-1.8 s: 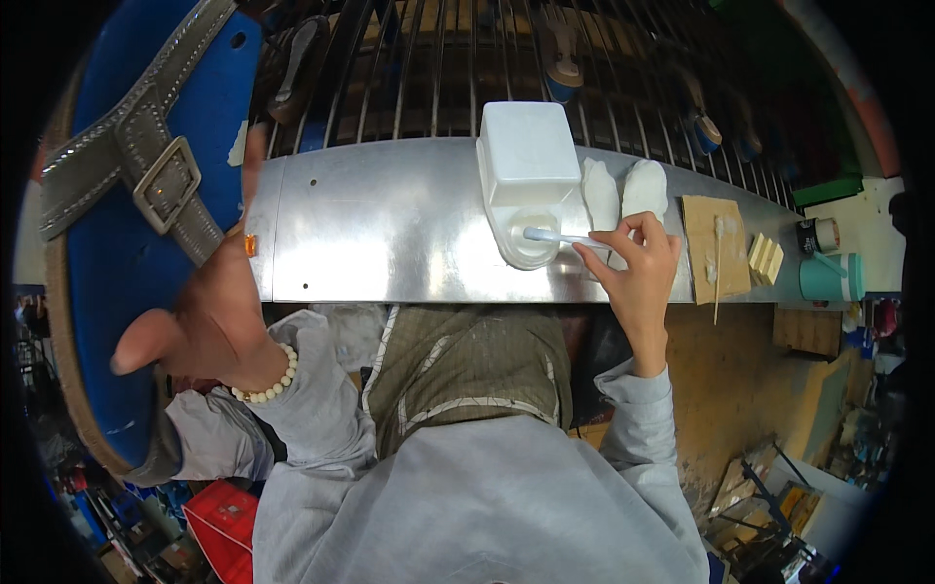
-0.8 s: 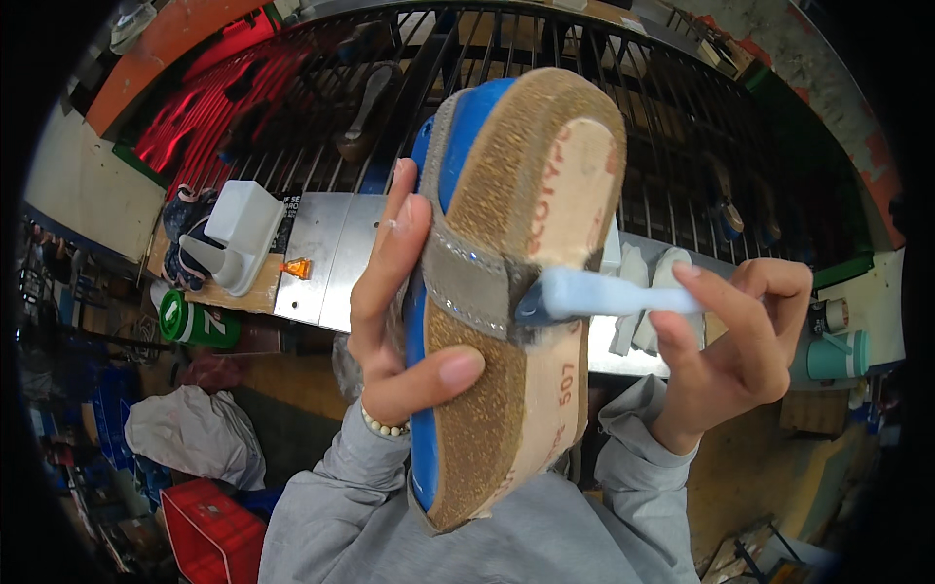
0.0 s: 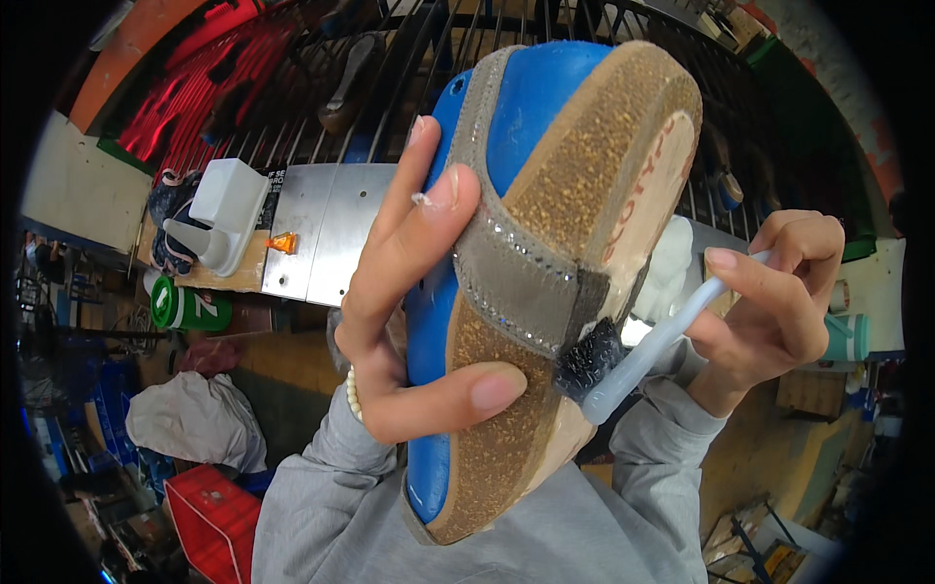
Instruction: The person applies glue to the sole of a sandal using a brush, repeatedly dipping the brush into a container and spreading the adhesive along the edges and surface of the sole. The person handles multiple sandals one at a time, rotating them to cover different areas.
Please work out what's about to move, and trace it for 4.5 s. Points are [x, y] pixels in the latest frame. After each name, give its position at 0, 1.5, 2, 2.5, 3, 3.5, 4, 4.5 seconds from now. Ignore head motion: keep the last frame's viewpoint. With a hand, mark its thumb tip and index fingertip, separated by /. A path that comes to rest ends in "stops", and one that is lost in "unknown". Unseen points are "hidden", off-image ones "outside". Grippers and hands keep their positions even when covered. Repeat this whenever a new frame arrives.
cork-soled sandal with grey straps on a blue last: [541, 285] [504, 277] [472, 255] [482, 271] [419, 245] [391, 236] [402, 240] [445, 263]
light blue toothbrush with black bristles: [657, 342] [636, 254] [584, 369] [607, 379] [577, 379] [575, 361] [541, 385] [556, 408]
left hand: [473, 377]/[391, 161] [493, 229]/[413, 181] [490, 199]/[394, 143] [494, 203]/[423, 154] [464, 182]/[315, 146] [416, 186]/[280, 168] [397, 202]/[324, 152] [446, 221]/[405, 158]
right hand: [643, 349]/[715, 250] [633, 276]/[668, 237] [576, 370]/[626, 313] [582, 382]/[646, 312] [568, 381]/[614, 329] [545, 381]/[601, 324] [526, 397]/[572, 339] [543, 408]/[591, 348]

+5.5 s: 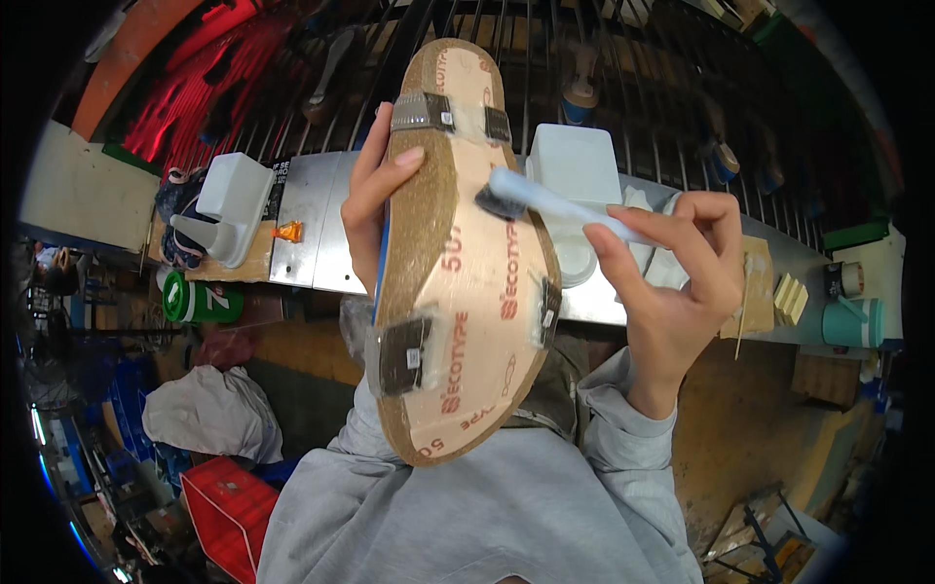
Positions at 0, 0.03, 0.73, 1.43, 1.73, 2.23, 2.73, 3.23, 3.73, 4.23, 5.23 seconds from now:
cork-soled sandal with grey straps on a blue last: [465, 248] [458, 244] [507, 261] [477, 248] [415, 221] [448, 238] [418, 238] [346, 117] [439, 70] [448, 63] [448, 63]
cork-soled sandal with grey straps on a blue last: [580, 80] [580, 80] [580, 80] [580, 80] [580, 80] [580, 80] [580, 80] [580, 80] [580, 80] [580, 80] [358, 177]
light blue toothbrush with black bristles: [567, 212] [557, 226] [650, 197] [578, 247] [620, 243] [567, 205] [688, 175] [741, 267] [715, 260] [716, 264] [613, 259]
left hand: [455, 204]/[394, 139] [449, 203]/[390, 134] [437, 324]/[440, 136] [408, 241]/[397, 124] [370, 204]/[373, 124] [371, 229]/[377, 144] [366, 235]/[362, 164] [320, 163]/[388, 132] [431, 79]/[455, 89] [574, 99]/[542, 47] [287, 168]/[389, 136]
right hand: [567, 275]/[616, 232] [572, 257]/[625, 217] [667, 224]/[709, 164] [594, 265]/[641, 213] [612, 262]/[651, 221] [580, 230]/[632, 184] [659, 196]/[693, 178] [737, 282]/[725, 284] [718, 278]/[714, 286] [719, 283]/[712, 292] [629, 277]/[634, 261]

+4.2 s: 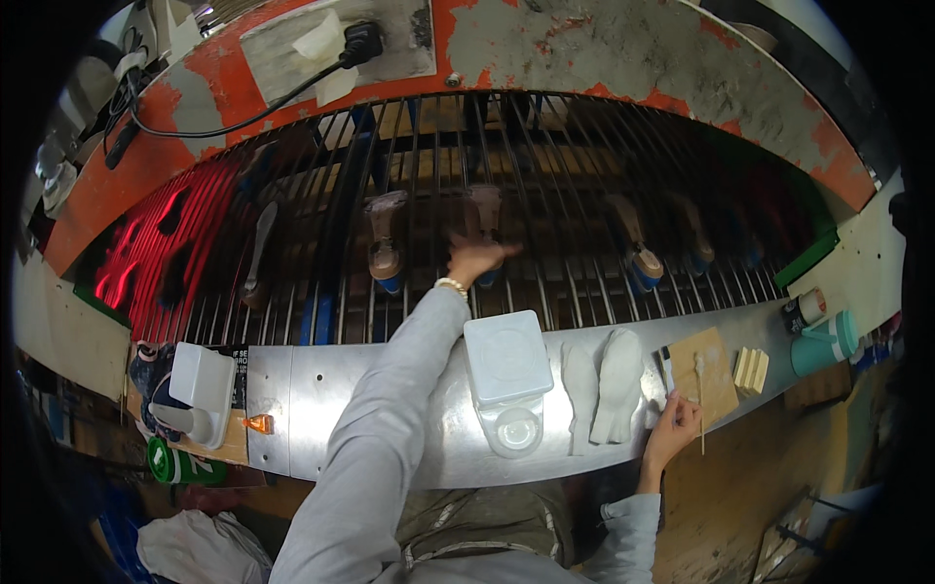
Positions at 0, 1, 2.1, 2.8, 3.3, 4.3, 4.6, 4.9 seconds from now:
cork-soled sandal with grey straps on a blue last: [484, 229] [308, 458] [422, 509] [390, 491] [405, 494] [455, 508] [469, 515] [479, 520]
light blue toothbrush with black bristles: [669, 377] [560, 428] [500, 522] [554, 491] [562, 429] [533, 529] [534, 518] [543, 497]
left hand: [505, 251]/[467, 200] [249, 420]/[329, 389] [361, 560]/[416, 455] [322, 472]/[381, 422] [390, 558]/[392, 459] outside/[447, 482] outside/[448, 490] outside/[466, 512]
right hand: [674, 394]/[670, 403] [578, 438]/[580, 425] [534, 490]/[548, 463] [563, 499]/[568, 473] [576, 434]/[583, 422] [536, 548]/[581, 488] [540, 537]/[592, 489] [565, 516]/[614, 467]

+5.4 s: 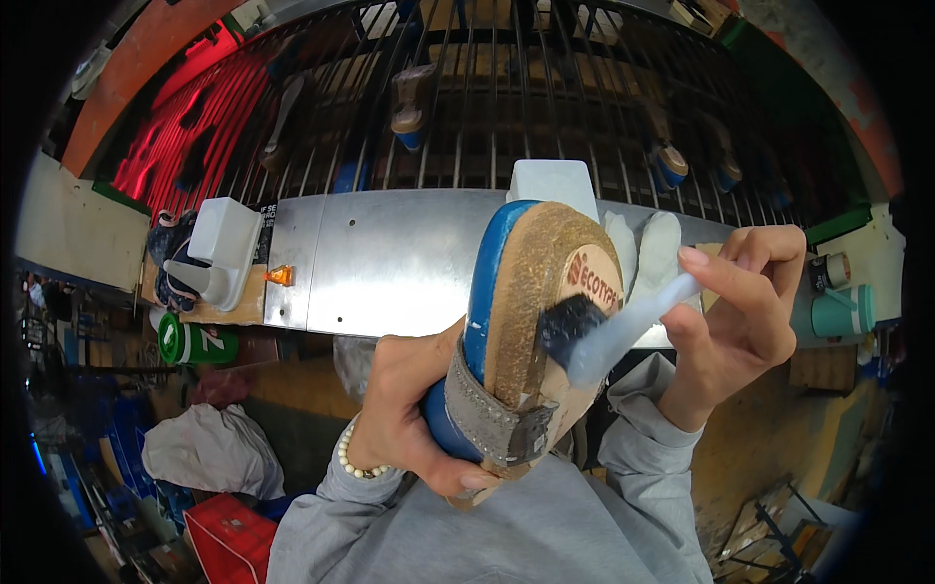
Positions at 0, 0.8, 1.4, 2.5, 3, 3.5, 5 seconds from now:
cork-soled sandal with grey straps on a blue last: [526, 343] [537, 337] [539, 335] [527, 326] [540, 342] [538, 353] [478, 333]
light blue toothbrush with black bristles: [636, 321] [639, 385] [659, 359] [633, 338] [647, 354] [645, 384] [634, 411]
left hand: [498, 491]/[512, 313] [503, 480]/[507, 303] [513, 471]/[486, 275] [509, 420]/[482, 284] [522, 424]/[498, 280] [507, 400]/[516, 267] [283, 315]/[377, 185]
right hand: [626, 331]/[687, 252] [614, 393]/[685, 305] [644, 369]/[705, 279] [635, 360]/[686, 280] [643, 357]/[692, 266] [645, 396]/[688, 299] [631, 430]/[670, 343]

